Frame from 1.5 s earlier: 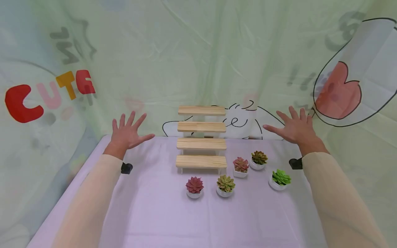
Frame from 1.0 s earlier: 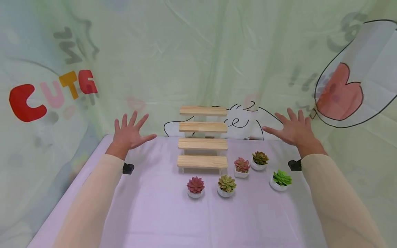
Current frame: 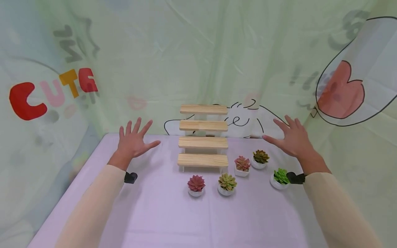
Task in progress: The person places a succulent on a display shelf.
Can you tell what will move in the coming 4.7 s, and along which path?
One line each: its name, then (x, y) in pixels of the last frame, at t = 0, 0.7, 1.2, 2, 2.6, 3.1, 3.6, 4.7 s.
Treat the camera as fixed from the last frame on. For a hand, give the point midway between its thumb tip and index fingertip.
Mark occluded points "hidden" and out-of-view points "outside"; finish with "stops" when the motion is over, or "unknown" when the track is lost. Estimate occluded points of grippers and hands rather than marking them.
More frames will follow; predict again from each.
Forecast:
bright green succulent in round white pot: (280, 178) (280, 178) (280, 178) (281, 178) (282, 178) (281, 178) (282, 176) (254, 162)
right hand: (279, 129) (277, 148) (284, 159) (289, 171) (289, 176) (289, 177) (288, 175) (261, 161)

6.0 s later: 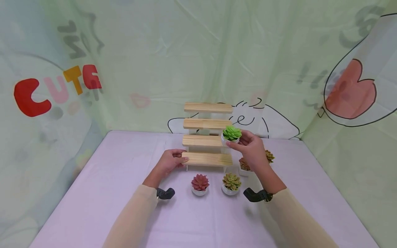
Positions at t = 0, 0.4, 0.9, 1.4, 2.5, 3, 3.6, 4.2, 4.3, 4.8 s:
bright green succulent in round white pot: (231, 136) (223, 126) (212, 115) (206, 105) (198, 100) stops
right hand: (239, 136) (231, 125) (220, 116) (215, 106) (207, 100) (207, 100) (215, 104) (232, 115) (233, 119) (246, 138)

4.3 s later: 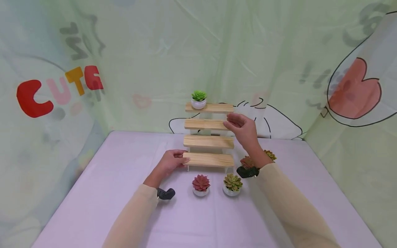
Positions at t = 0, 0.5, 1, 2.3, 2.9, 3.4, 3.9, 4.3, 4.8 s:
dark olive succulent in round white pot: (269, 158) (269, 158) (269, 158) (267, 160) (268, 159) (270, 155) (266, 145) (256, 138) (245, 130)
right hand: (235, 119) (248, 138) (272, 151) (276, 159) (276, 159) (278, 154) (275, 144) (265, 137) (255, 130)

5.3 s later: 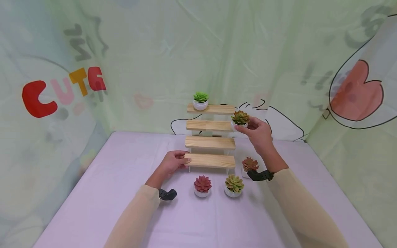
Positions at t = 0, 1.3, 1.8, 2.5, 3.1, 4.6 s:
dark olive succulent in round white pot: (240, 121) (226, 102) stops
right hand: (250, 120) (235, 102) (235, 102) (242, 111) (252, 129) (259, 168)

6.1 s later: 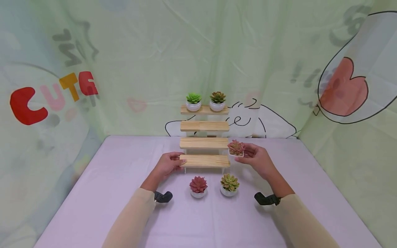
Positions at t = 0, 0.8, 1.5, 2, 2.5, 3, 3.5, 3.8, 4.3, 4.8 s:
pink succulent in square white pot: (236, 150) (220, 138) (206, 131) (198, 123) (193, 119) stops
right hand: (246, 151) (231, 139) (218, 130) (208, 123) (203, 119) (204, 119) (213, 124) (218, 136) (231, 160) (237, 177)

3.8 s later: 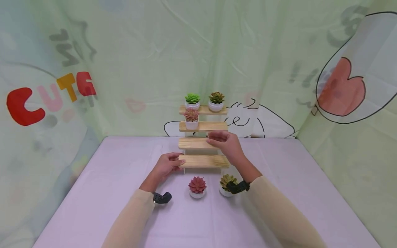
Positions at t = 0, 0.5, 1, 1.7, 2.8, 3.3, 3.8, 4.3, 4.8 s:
yellow-green succulent in round white pot: (228, 185) (228, 185) (228, 185) (228, 186) (228, 186) (227, 182) (225, 165) (224, 152) (223, 143)
right hand: (217, 136) (229, 160) (236, 177) (236, 187) (235, 186) (235, 182) (233, 164) (234, 152) (232, 143)

